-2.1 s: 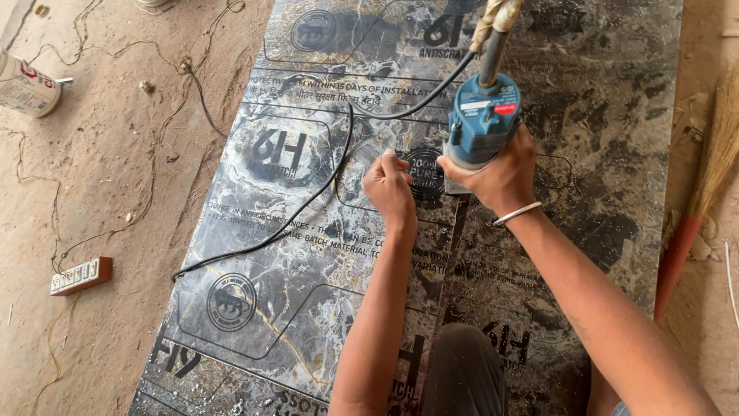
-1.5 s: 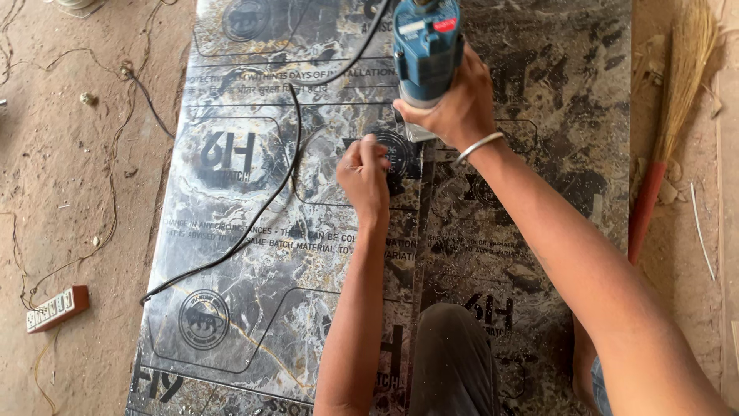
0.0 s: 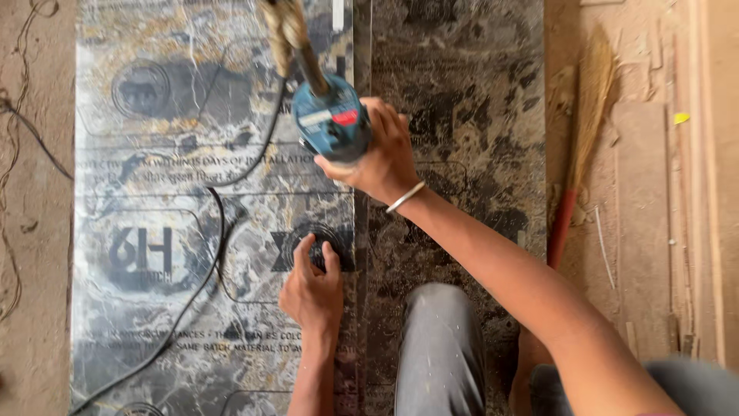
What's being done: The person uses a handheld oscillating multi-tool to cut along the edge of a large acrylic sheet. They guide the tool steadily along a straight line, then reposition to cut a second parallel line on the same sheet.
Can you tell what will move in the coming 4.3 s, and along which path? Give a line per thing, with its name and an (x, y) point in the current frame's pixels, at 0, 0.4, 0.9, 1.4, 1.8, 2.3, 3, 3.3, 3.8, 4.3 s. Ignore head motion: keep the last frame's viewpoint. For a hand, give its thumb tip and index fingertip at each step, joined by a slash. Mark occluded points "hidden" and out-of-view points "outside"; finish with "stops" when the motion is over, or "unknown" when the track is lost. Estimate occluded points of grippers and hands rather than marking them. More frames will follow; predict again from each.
blue corded trimmer tool: (333, 120) (350, 117) (337, 116) (339, 109) (339, 107) (336, 102) (329, 94) (332, 93) (332, 90) (333, 82)
left hand: (327, 246)/(309, 236) (302, 246)/(279, 236) (281, 134)/(282, 109) (290, 117)/(286, 88) (292, 120)/(283, 90) (295, 118)/(286, 88) (297, 119)/(287, 91) (299, 118)/(288, 91) stops
right hand: (317, 163)/(350, 108) (316, 165)/(338, 106) (321, 158)/(347, 105) (323, 154)/(350, 101) (319, 151)/(349, 100) (319, 146)/(352, 90) (320, 135)/(355, 77) (320, 130)/(358, 69) (324, 123)/(355, 66) (323, 115)/(355, 58)

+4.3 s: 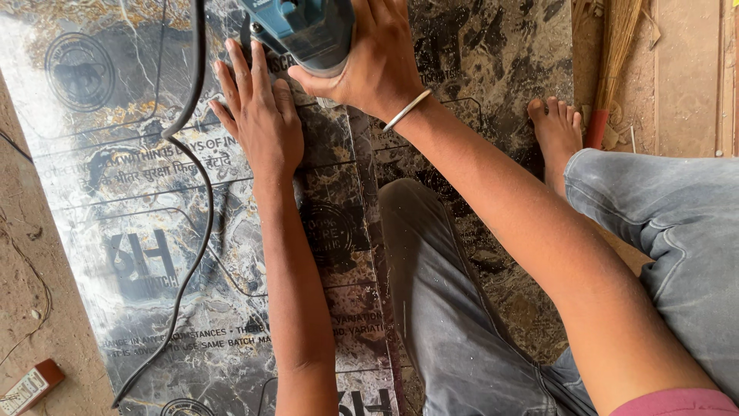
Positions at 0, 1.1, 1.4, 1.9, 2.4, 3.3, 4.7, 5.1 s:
blue corded trimmer tool: (306, 25) (312, 1) outside outside outside hidden hidden outside
left hand: (279, 78)/(257, 44) (283, 74)/(261, 37) (282, 73)/(260, 35) (284, 73)/(261, 34) (284, 73)/(263, 34) (285, 71)/(264, 32) stops

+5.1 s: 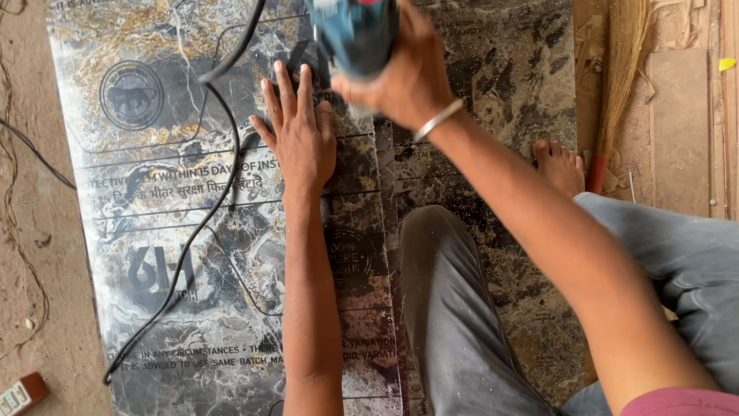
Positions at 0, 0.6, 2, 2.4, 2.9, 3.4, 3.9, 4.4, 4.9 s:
blue corded trimmer tool: (356, 32) (359, 205) outside outside outside outside outside outside outside
left hand: (323, 102)/(306, 67) (321, 102)/(303, 66) (321, 101)/(304, 68) (346, 101)/(311, 67) (371, 131)/(337, 88) (368, 119)/(332, 84) outside outside outside
right hand: (332, 88)/(361, 16) (351, 211)/(383, 165) (322, 65)/outside (317, 35)/outside (321, 28)/outside (320, 22)/outside (320, 8)/outside (323, 13)/outside (322, 9)/outside

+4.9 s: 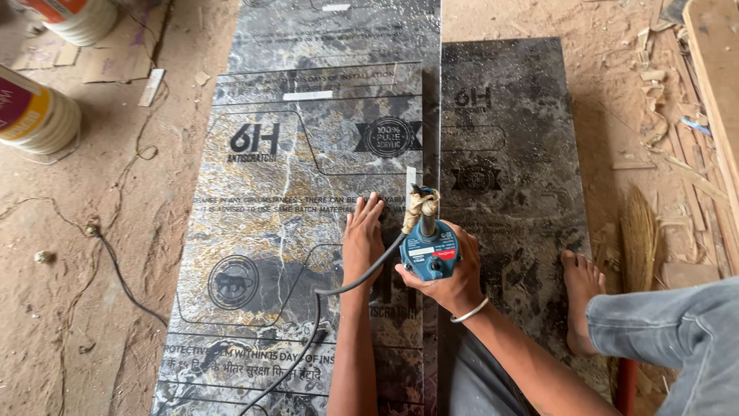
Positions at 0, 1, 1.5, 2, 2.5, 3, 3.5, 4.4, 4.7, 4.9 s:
blue corded trimmer tool: (431, 251) (452, 261) (462, 270) (458, 246) (452, 245) (454, 241) (451, 236) (448, 240) (447, 227) (447, 233)
right hand: (400, 266)/(430, 226) (401, 276)/(425, 245) (408, 283)/(435, 248) (407, 260)/(434, 229) (402, 260)/(432, 227) (405, 258)/(430, 224) (404, 256)/(427, 220) (401, 262)/(428, 223) (401, 253)/(426, 210) (400, 256)/(425, 213)

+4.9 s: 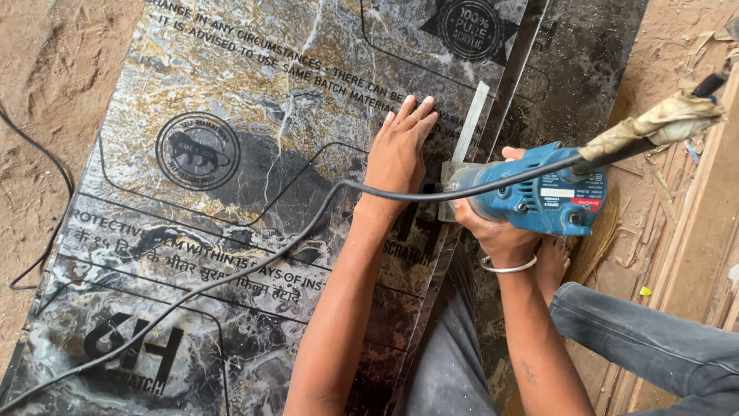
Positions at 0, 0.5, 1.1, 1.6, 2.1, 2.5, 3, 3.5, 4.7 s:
blue corded trimmer tool: (531, 192) (537, 191) (538, 184) (533, 176) (525, 163) (522, 151) (525, 140) (526, 129) hidden
left hand: (415, 139)/(433, 113) (415, 139)/(434, 113) (414, 137)/(432, 112) (419, 132)/(433, 112) (415, 136)/(433, 111) (418, 132)/(430, 113) (414, 133)/(433, 110) (410, 137)/(431, 116) (456, 208)/(448, 116)
right hand: (452, 197)/(510, 156) (457, 192)/(513, 157) (457, 185)/(514, 152) (465, 183)/(505, 146) (453, 176)/(494, 149) (453, 171)/(498, 143) (457, 158)/(507, 132) (464, 142)/(514, 116) unknown

